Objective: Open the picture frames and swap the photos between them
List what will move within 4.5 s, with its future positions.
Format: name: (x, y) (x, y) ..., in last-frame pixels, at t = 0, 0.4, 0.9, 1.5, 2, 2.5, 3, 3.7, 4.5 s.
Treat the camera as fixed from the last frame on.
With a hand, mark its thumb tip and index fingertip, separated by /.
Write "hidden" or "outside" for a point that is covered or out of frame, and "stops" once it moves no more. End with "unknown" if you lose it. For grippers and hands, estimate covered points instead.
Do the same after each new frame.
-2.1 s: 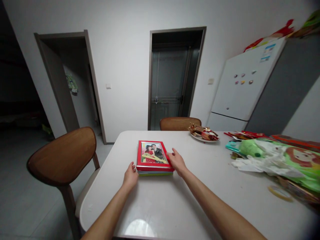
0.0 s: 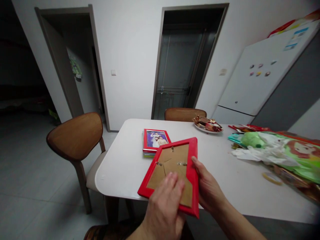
red picture frame: (171, 175) (163, 194) (165, 184) stops
brown backing board: (171, 174) (163, 192) (165, 183) (164, 184) (161, 183) (160, 184) (161, 183) (161, 185) (122, 177)
left hand: (181, 203)/(183, 181) (186, 222)/(190, 210) (190, 218)/(188, 202) (161, 226)/(159, 205) (159, 228)/(156, 209) (159, 227)/(156, 209) (158, 226)/(155, 210) (156, 220)/(155, 204) (113, 176)/(111, 169)
right hand: (189, 158)/(177, 153) (180, 181)/(171, 175) (180, 177)/(176, 168) (176, 178)/(173, 177) (159, 176)/(155, 175) (149, 171)/(149, 171) (157, 166)/(154, 162) (163, 194)/(159, 181) (175, 177)/(174, 169)

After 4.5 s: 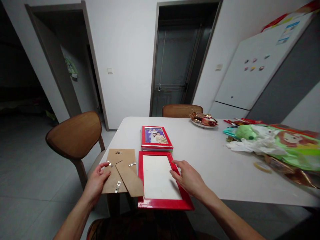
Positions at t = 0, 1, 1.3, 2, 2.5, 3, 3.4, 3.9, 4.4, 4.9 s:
red picture frame: (160, 177) (158, 170) (159, 170) (169, 166) (167, 174) stops
photo of couple in red dress and dark suit: (159, 177) (158, 167) (158, 168) (158, 159) (138, 172) (141, 173) (141, 170) (139, 164) (170, 172) (167, 170)
left hand: (112, 171)/(110, 165) (148, 201)/(153, 184) (149, 198)/(156, 190) (168, 175)/(159, 155) (128, 182)/(125, 169) (136, 188)/(136, 173) (138, 191)/(146, 172) (131, 166)/(130, 159) (158, 194)/(158, 178) (159, 197)/(163, 186)
right hand: (172, 170)/(171, 162) (160, 146)/(157, 138) (168, 151)/(170, 144) (170, 154)/(167, 144) (182, 170)/(178, 165) (179, 169)/(178, 162) (151, 166)/(155, 153) (152, 163)/(151, 159) (177, 164)/(170, 157) (173, 161)/(167, 156)

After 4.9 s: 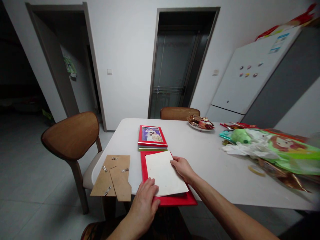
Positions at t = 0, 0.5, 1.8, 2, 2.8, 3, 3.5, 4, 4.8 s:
red picture frame: (164, 177) (164, 177) (164, 177) (164, 177) (157, 175) (157, 175) (158, 175) (157, 175) (155, 174)
brown backing board: (114, 175) (114, 175) (125, 169) (152, 175) (156, 174) (156, 175) (157, 175) (156, 174) (155, 173)
left hand: (156, 199)/(160, 189) (154, 200)/(159, 190) (118, 189)/(119, 177) (149, 197)/(150, 182) (155, 208)/(153, 196) (156, 207)/(153, 195) (155, 205)/(152, 193) (153, 205)/(152, 193) (152, 202)/(150, 192)
right hand: (170, 163)/(164, 158) (170, 162)/(164, 158) (139, 188)/(134, 168) (171, 192)/(162, 175) (171, 178)/(167, 170) (167, 172)/(165, 169) (169, 169)/(167, 172) (170, 181)/(164, 178) (160, 205)/(153, 191)

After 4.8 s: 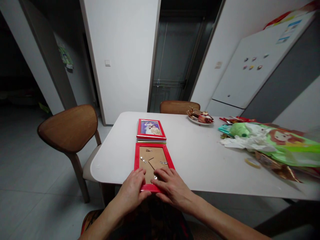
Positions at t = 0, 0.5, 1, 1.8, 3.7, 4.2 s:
red picture frame: (154, 165) (154, 166) (154, 166) (155, 170) (200, 155) (200, 157)
left hand: (150, 192)/(148, 183) (148, 194)/(148, 183) (148, 196)/(147, 184) (149, 201)/(148, 181) (197, 179)/(196, 173) (156, 154)/(153, 150)
right hand: (157, 195)/(151, 182) (153, 172)/(147, 163) (143, 169)/(140, 164) (150, 145)/(150, 143) (210, 154)/(209, 152) (166, 143)/(165, 136)

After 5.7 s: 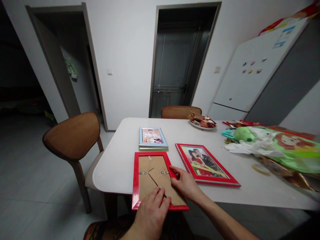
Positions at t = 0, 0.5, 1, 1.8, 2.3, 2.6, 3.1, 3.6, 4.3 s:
red picture frame: (155, 179) (155, 178) (153, 177) (154, 179) (155, 178) (154, 178) (157, 181) (158, 177) (163, 177)
brown backing board: (155, 178) (153, 177) (150, 176) (152, 177) (152, 177) (152, 176) (144, 168) (117, 173) (115, 174)
purple wedding photo with cream back: hidden hidden hidden hidden hidden hidden hidden (157, 176) (155, 166)
left hand: (165, 208)/(171, 199) (149, 211)/(146, 199) (149, 211)/(147, 198) (150, 210)/(147, 200) (149, 210)/(147, 200) (149, 210)/(149, 195) (135, 175)/(133, 165) (108, 177)/(107, 168) (159, 188)/(164, 167)
right hand: (173, 178)/(169, 166) (166, 170)/(162, 170) (155, 195)/(150, 197) (148, 162)/(148, 162) (152, 166)/(151, 160) (157, 182)/(155, 173) (153, 171)/(152, 163) (172, 172)/(171, 159) (170, 166)/(175, 153)

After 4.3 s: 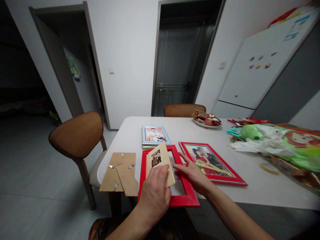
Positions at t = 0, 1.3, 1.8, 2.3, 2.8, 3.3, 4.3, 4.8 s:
brown backing board: (120, 172) (120, 172) (120, 172) (120, 172) (120, 172) (120, 170) (164, 173) (163, 173)
purple wedding photo with cream back: (159, 164) (140, 170) (155, 165) (167, 172) (166, 173) (164, 173) hidden hidden
left hand: (164, 186)/(169, 165) (136, 192)/(144, 173) (148, 171)/(146, 161) (158, 197)/(161, 181) (160, 205)/(163, 187) (117, 194)/(122, 175) (164, 197)/(163, 183) (162, 207)/(159, 194)
right hand: (174, 164)/(179, 152) (150, 166)/(152, 150) (168, 164)/(166, 155) (176, 163)/(168, 157) (170, 162)/(173, 162) (147, 175)/(146, 169) (184, 191)/(176, 177) (175, 177)/(171, 170)

